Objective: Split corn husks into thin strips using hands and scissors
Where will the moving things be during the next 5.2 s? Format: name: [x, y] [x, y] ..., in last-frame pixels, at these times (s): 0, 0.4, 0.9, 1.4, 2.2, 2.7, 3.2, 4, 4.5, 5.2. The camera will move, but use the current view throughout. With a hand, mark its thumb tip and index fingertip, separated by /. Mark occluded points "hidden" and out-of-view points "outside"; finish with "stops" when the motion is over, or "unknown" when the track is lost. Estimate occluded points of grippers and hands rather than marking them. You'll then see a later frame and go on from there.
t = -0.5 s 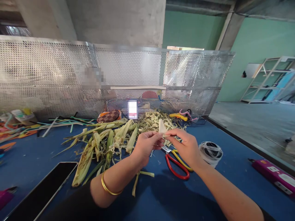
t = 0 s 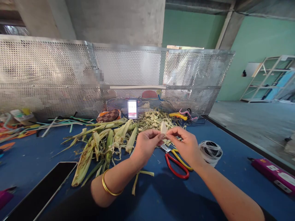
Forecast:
small pale corn husk piece: [164, 128] [164, 128] [163, 129] [164, 131] [164, 131] [163, 131] [164, 132] [163, 134] [165, 135] [165, 136]

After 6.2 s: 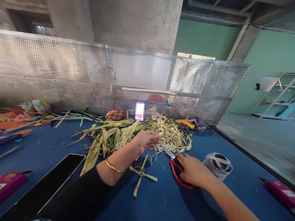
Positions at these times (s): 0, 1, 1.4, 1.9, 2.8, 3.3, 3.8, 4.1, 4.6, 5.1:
small pale corn husk piece: hidden hidden hidden [156, 133] [161, 162] [161, 164] [168, 158] [169, 159] [167, 163] [167, 162]
cross-shaped knotted corn husk strips: [141, 174] [141, 174] [141, 174] [141, 174] [141, 174] [141, 174] [145, 175] [147, 162] [161, 166] [162, 165]
scissors with red and yellow handles: [177, 163] [179, 157] [180, 157] [178, 157] [189, 186] stops
left hand: [161, 135]/[158, 135] [159, 135]/[159, 135] [158, 134]/[160, 136] [159, 131]/[157, 132] [161, 164]/[160, 165] [157, 162]/[156, 157] [146, 174]/[149, 171] [149, 154]/[146, 156] [153, 159]/[151, 161] [160, 172]/[153, 146]
right hand: [186, 170]/[176, 158] [171, 157]/[169, 150] [169, 158]/[170, 157] [176, 158]/[176, 151] [169, 162]/[165, 158] [164, 162]/[164, 164] [169, 156]/[168, 160] [170, 158]/[171, 162] [168, 162]/[168, 166] [170, 160]/[170, 165]

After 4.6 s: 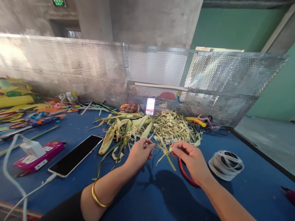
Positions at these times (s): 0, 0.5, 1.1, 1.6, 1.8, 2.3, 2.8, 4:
small pale corn husk piece: [171, 150] [171, 149] [168, 154] [166, 153] [165, 152] [166, 153] [167, 154] hidden
left hand: [159, 146]/[156, 148] [164, 157]/[160, 135] [169, 157]/[169, 153] [167, 149]/[166, 151] [167, 149]/[168, 150] [167, 149]/[170, 152] [169, 152]/[171, 154] [169, 157]/[168, 158]
right hand: [172, 148]/[172, 153] [174, 148]/[174, 152] [170, 152]/[171, 157] [180, 146]/[179, 149] [170, 152]/[169, 155] [169, 152]/[170, 156] stops

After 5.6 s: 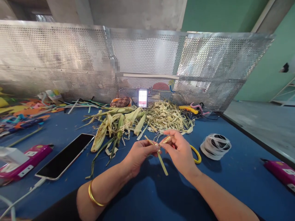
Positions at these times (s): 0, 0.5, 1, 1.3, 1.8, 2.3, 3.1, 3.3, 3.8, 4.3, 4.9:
cross-shaped knotted corn husk strips: [158, 150] [158, 154] [158, 153] [157, 152] [156, 151] [150, 143] [154, 149] [156, 150] [161, 162] [161, 162] [160, 159]
scissors with red and yellow handles: [189, 152] [189, 152] [189, 152] [189, 152] [189, 152] [180, 147] [155, 143] stops
left hand: [162, 147]/[160, 149] [162, 149]/[159, 151] [163, 149]/[160, 154] [161, 147]/[160, 153] [160, 148]/[159, 152] [153, 140]/[152, 143] [157, 144]/[157, 147] [159, 147]/[159, 152] [164, 158]/[167, 162] [164, 158]/[166, 161] [161, 154]/[164, 159]
right hand: [162, 143]/[163, 136] [162, 147]/[158, 151] [163, 145]/[160, 151] [163, 145]/[159, 148] [162, 146]/[158, 147] [186, 149]/[187, 147] [207, 160]/[209, 163] [210, 162]/[208, 165] [174, 176]/[171, 180] [195, 161]/[190, 159] [189, 155]/[188, 159]

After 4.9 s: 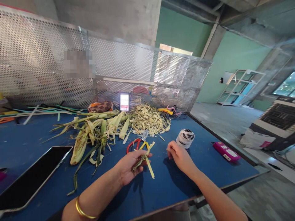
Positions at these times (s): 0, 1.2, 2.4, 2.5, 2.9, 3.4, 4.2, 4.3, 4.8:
cross-shaped knotted corn husk strips: [147, 156] [148, 161] [136, 145] [136, 145] [132, 142] [131, 141] [131, 143] stops
scissors with red and yellow handles: [140, 144] [140, 144] [140, 144] [140, 144] [140, 144] [150, 153] [185, 179] [184, 177] [174, 158]
left hand: [147, 152]/[150, 155] [150, 158]/[155, 161] [137, 143]/[139, 143] [136, 142]/[138, 142] [133, 139]/[132, 139] [132, 137]/[132, 139] [133, 138]/[132, 139] [133, 138]/[132, 139] [134, 139]/[134, 141]
right hand: [169, 149]/[168, 152] [148, 181]/[148, 187] [179, 137]/[178, 130] [178, 136]/[180, 129] [165, 139]/[164, 138] [149, 163]/[150, 161] [182, 175]/[170, 173] [184, 169]/[168, 172] [162, 151]/[165, 157]

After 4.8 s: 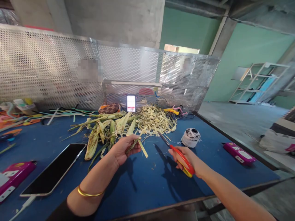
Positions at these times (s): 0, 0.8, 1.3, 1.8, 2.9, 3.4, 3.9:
cross-shaped knotted corn husk strips: [139, 141] [146, 137] [145, 140] [144, 141] [148, 146] [149, 143] [145, 142]
scissors with red and yellow handles: [178, 157] [174, 150] stops
left hand: [140, 138]/[140, 140] [149, 135]/[148, 139] [147, 138]/[148, 142] [146, 138]/[147, 140] [153, 145]/[150, 149] [154, 138]/[152, 144] [148, 142]/[145, 147]
right hand: [167, 150]/[170, 156] [153, 137]/[149, 135] [145, 144]/[146, 144] [147, 137]/[148, 142] [153, 135]/[153, 140] [148, 139]/[152, 144] [152, 143]/[153, 151]

